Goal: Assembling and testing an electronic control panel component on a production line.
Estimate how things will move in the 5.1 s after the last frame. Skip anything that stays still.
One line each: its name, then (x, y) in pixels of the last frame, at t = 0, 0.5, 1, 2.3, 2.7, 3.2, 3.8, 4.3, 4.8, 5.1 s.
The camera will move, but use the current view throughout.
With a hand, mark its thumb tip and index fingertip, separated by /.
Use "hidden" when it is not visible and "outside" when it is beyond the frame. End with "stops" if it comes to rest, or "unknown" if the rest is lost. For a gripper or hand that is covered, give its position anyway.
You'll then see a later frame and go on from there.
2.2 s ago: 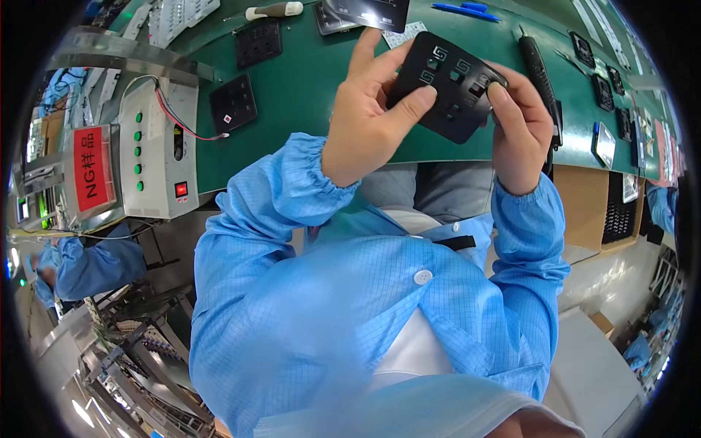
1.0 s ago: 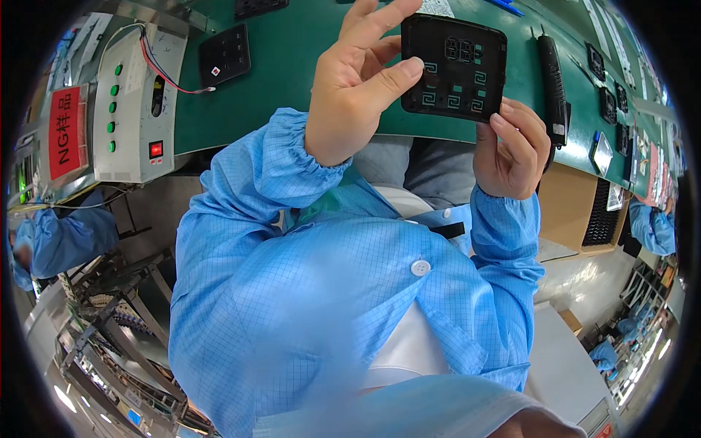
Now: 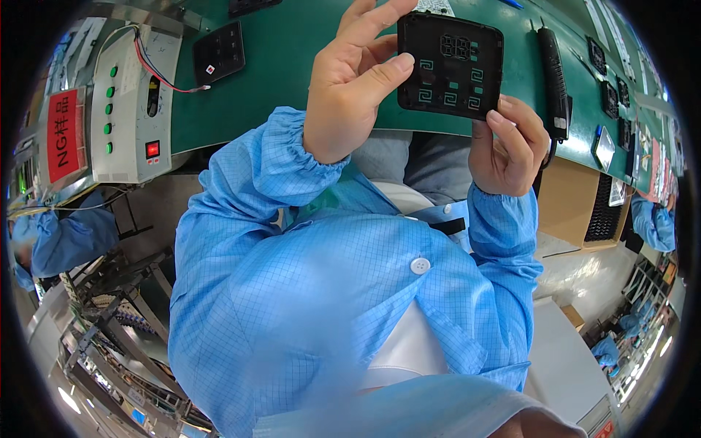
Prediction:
black plastic panel housing: (450, 66) (401, 44) (398, 59) (358, 9) (343, 4) (338, 5) stops
glossy black printed display overlay: hidden outside outside outside outside outside outside stops
left hand: (412, 58)/outside (310, 28)/outside (370, 44)/outside (349, 12)/outside outside (316, 10)/outside (319, 12)/outside stops
right hand: (474, 110)/(485, 113) (398, 79)/(367, 70) (421, 23)/(426, 24) outside outside unknown

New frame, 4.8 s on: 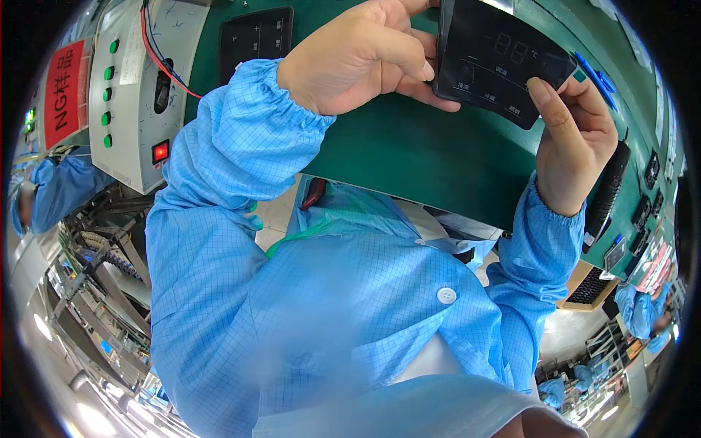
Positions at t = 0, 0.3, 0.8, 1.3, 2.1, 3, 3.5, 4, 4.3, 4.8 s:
black plastic panel housing: (444, 53) (445, 53) (449, 51) (444, 54) (442, 55) (446, 54) (487, 63) (488, 68) (488, 71) (484, 76)
glossy black printed display overlay: (506, 62) (508, 64) (513, 63) (506, 65) (502, 64) (500, 64) (500, 68) (499, 75) (498, 76) (487, 79)
left hand: (424, 65)/(468, 0) (419, 63)/outside (430, 64)/(467, 2) (428, 68)/(466, 4) (429, 65)/(465, 3) (424, 96)/(497, 4) (453, 64)/(470, 5) (464, 58)/(478, 14) (459, 44)/(475, 14) (452, 43)/(471, 19)
right hand: (537, 86)/(547, 79) (538, 87)/(548, 75) (543, 83)/(555, 76) (537, 85)/(547, 77) (542, 87)/(543, 75) (530, 86)/(544, 84) (528, 87)/(542, 93) (525, 92)/(539, 102) (524, 95)/(538, 104) (518, 93)/(528, 103)

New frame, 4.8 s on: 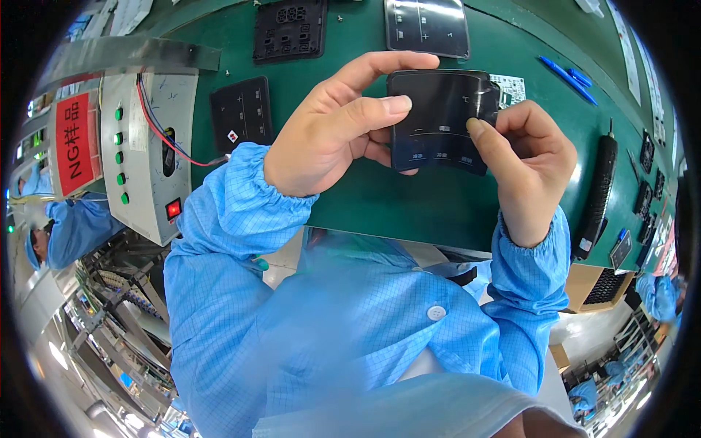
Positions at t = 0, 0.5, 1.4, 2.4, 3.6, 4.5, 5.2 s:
black plastic panel housing: (438, 119) (435, 117) (417, 83) (294, 137) (265, 191) (277, 203) (268, 197)
glossy black printed display overlay: (442, 120) (436, 118) (417, 83) hidden hidden hidden hidden
white and yellow circuit board: (508, 90) (508, 90) (508, 90) (465, 122) (240, 237) (240, 268) (227, 266)
left hand: (400, 98)/(423, 61) (394, 103)/(417, 63) (356, 53)/(387, 24) (210, 100)/(338, 54) (206, 173)/(283, 138) (216, 172)/(283, 155) (233, 166)/(278, 155)
right hand: (476, 126)/(489, 133) (472, 118)/(480, 126) (497, 102)/(471, 94) (462, 126)/(483, 109) (269, 204)/(240, 196) (258, 229)/(251, 216) (257, 246)/(239, 233)

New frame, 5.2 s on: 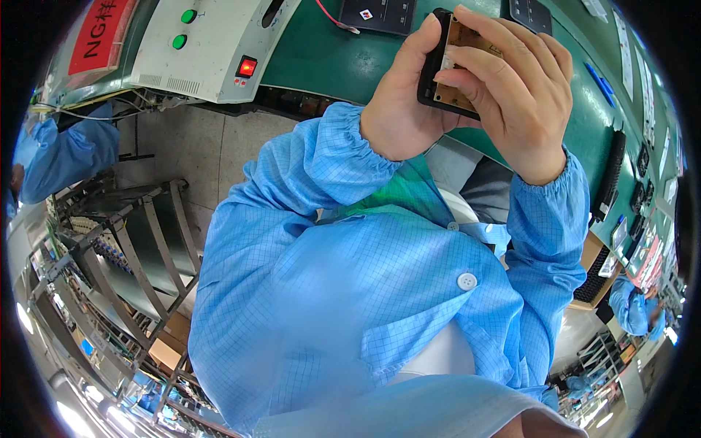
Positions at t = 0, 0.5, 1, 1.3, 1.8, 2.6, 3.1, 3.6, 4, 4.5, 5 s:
black plastic panel housing: (435, 60) (461, 64) (475, 64) (475, 69) (468, 42) (359, 105) (291, 108) (292, 96) (293, 97) (303, 86) (338, 43)
glossy black printed display overlay: hidden hidden hidden hidden hidden (359, 105) (292, 110) (294, 103) (295, 103) (303, 86) (338, 43)
white and yellow circuit board: (466, 66) (468, 61) (476, 73) (476, 77) (471, 48) hidden hidden hidden hidden hidden hidden
red and blue test cable with white connector: (328, 13) (328, 13) (328, 13) (328, 13) (328, 13) (328, 13) outside (312, 13) (321, 9) outside outside
left hand: (413, 20)/(476, 28) (414, 23)/(477, 39) (459, 54)/(450, 23) (465, 64)/(458, 24) (449, 45)/(429, 5) (357, 93)/(386, 70) (299, 113)/(299, 75) (302, 117)/(291, 79) (302, 114)/(294, 78) (305, 90)/(296, 60) (243, 79)/(191, 67)
right hand: (443, 85)/(457, 55) (441, 67)/(455, 37) (503, 61)/(489, 49) (500, 64)/(488, 53) (481, 80)/(475, 65) (388, 165)/(385, 117) (357, 26)/(356, 23) (342, 73)/(333, 56) (347, 75)/(340, 59) (359, 71)/(346, 57) (391, 35)/(375, 36)

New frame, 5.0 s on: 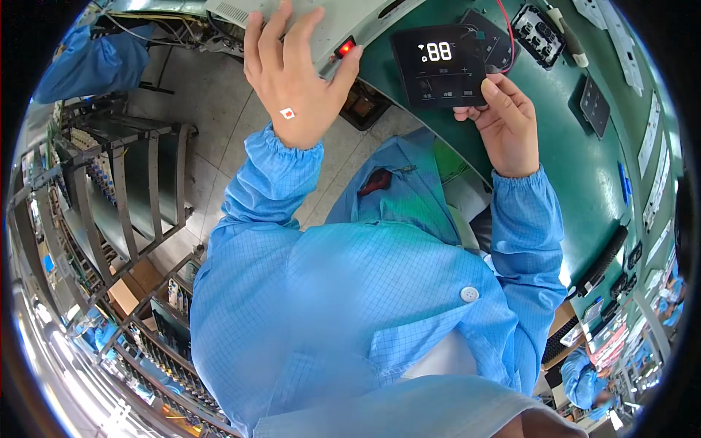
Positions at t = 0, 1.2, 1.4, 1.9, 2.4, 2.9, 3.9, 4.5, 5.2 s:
black plastic panel housing: (440, 67) (450, 64) (452, 65) (452, 67) (452, 67) (452, 67) (451, 68) (455, 75) (461, 79)
glossy black printed display overlay: (440, 67) (450, 64) (452, 65) (452, 67) (452, 67) (452, 67) (451, 68) (455, 75) (461, 78)
red and blue test cable with white connector: (510, 38) (510, 23) (511, 24) (512, 25) (512, 26) (511, 24) (509, 24) (513, 33) (516, 35)
left hand: (355, 60)/(308, 18) (434, 71)/(419, 14) (436, 68)/(423, 16) (434, 64)/(423, 15) (435, 67)/(423, 18) (436, 68)/(424, 19) (434, 69)/(422, 20) (442, 74)/(425, 30) (447, 88)/(430, 33)
right hand: (491, 85)/(475, 77) (506, 82)/(472, 68) (507, 84)/(473, 67) (506, 85)/(474, 68) (505, 86)/(475, 67) (506, 86)/(478, 67) (503, 87)/(476, 68) (492, 81)/(459, 81) (464, 85)/(462, 80)

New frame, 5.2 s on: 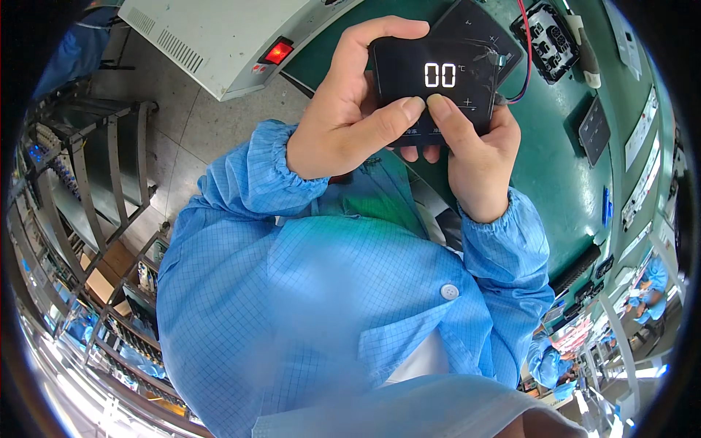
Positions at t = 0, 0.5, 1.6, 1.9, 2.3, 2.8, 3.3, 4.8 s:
black plastic panel housing: (435, 92) (439, 93) (423, 78) (425, 80) (422, 79) (438, 89) (485, 140) (538, 252)
glossy black printed display overlay: (435, 90) (439, 90) (423, 78) (425, 80) (422, 79) (438, 89) (485, 140) hidden
red and blue test cable with white connector: (529, 55) (544, 61) (529, 56) (540, 63) (544, 71) (577, 97) (608, 165) (563, 159)
left hand: (413, 108)/(400, 25) (419, 123)/(417, 26) (421, 117)/(392, 14) (437, 125)/(399, 20) (436, 114)/(395, 18) (416, 141)/(384, 36) (288, 42)/(248, 5) (519, 255)/(571, 247)
right hand: (438, 100)/(436, 88) (445, 98)/(440, 87) (456, 113)/(431, 107) (454, 116)/(432, 105) (457, 123)/(428, 105) (481, 109)/(451, 103) (523, 128)/(513, 131) (583, 219)/(594, 222)

